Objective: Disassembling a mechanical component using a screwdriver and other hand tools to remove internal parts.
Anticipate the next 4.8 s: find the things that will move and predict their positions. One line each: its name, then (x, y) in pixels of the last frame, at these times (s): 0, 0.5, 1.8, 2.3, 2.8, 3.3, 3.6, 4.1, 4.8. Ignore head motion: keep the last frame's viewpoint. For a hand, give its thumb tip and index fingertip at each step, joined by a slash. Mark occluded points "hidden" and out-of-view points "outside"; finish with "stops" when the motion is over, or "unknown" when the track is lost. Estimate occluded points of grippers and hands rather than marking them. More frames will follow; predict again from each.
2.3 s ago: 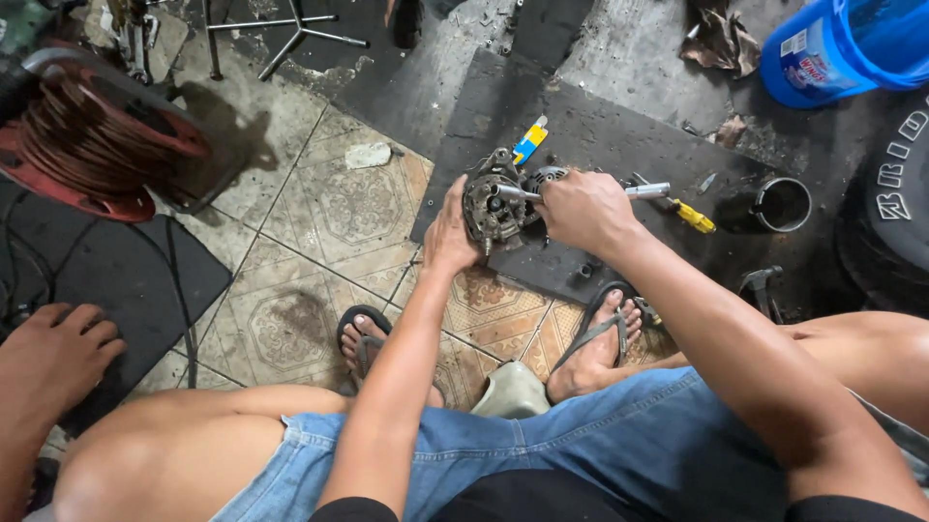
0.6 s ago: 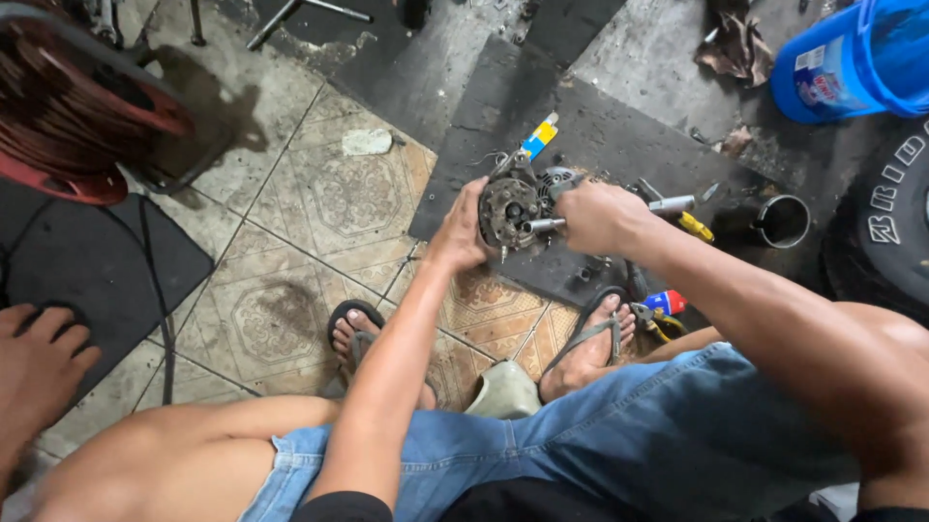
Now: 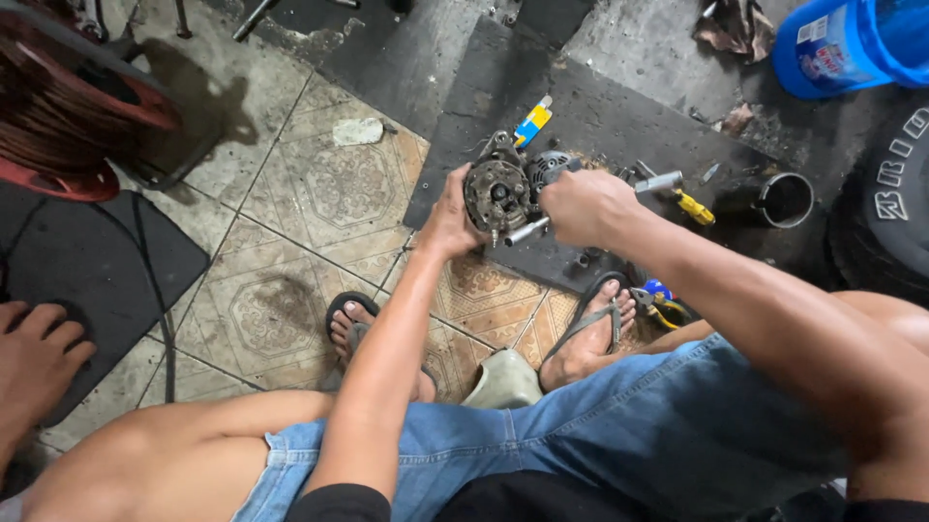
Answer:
round metal alternator housing: (496, 193) (498, 198) (496, 188) (494, 186) (487, 181) (494, 197) (511, 212) (518, 209) (518, 209)
chrome three-way socket wrench: (588, 204) (585, 207) (556, 220) (550, 221) (546, 194) (530, 224) (516, 210) (515, 215) (522, 215)
left hand: (495, 233)/(472, 161) (503, 240)/(464, 166) (506, 238)/(466, 161) (502, 222)/(468, 157) (494, 224)/(478, 151) (487, 238)/(499, 148) (515, 224)/(520, 236) (515, 221)/(519, 228) (524, 233)/(519, 231)
right hand: (572, 225)/(572, 224) (561, 224)/(567, 222) (532, 227)/(524, 193) (528, 227)/(522, 190) (528, 216)/(526, 207) (509, 235)/(509, 238) (576, 288)/(548, 290) (565, 233)/(562, 238) (571, 233)/(554, 227)

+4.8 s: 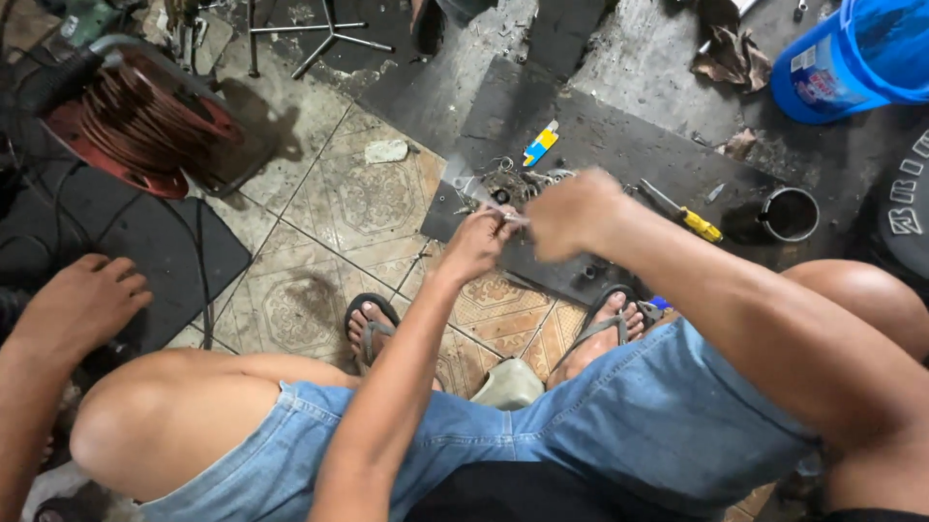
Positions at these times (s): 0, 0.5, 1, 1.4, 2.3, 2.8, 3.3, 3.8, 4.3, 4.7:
chrome three-way socket wrench: (515, 219) (526, 216) (524, 240) (526, 216) (517, 204) (519, 243) (500, 209) (496, 208) (508, 232) (499, 208)
left hand: (519, 237)/(516, 237) (521, 237)/(512, 242) (513, 256)/(516, 245) (510, 230)/(511, 233) (504, 237)/(502, 237) (519, 246)/(518, 251) (506, 226)/(498, 239) (506, 238)/(504, 247) stops
right hand: (555, 232)/(542, 228) (541, 239)/(528, 237) (550, 212)/(543, 209) (532, 237)/(524, 230) (514, 227)/(516, 220) (538, 211)/(536, 211) (541, 209)/(547, 213) (515, 243)/(522, 247) (521, 224)/(522, 219) (514, 250)/(521, 247)

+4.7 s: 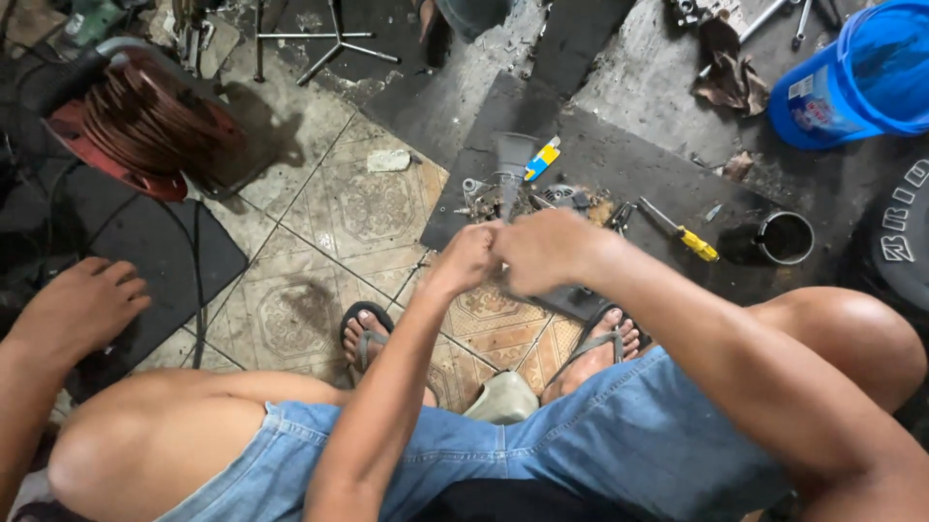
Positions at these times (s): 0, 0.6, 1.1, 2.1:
round metal alternator housing: (496, 203) (496, 203) (496, 203) (489, 240)
chrome three-way socket wrench: (505, 218) (517, 226) (494, 224) (510, 245)
left hand: (510, 246)/(511, 251) (511, 252)/(497, 242) (501, 263)/(490, 248) (481, 255)/(484, 251)
right hand: (518, 261)/(525, 258) (513, 264)/(500, 261) (496, 266)/(521, 232) (501, 254)/(497, 252)

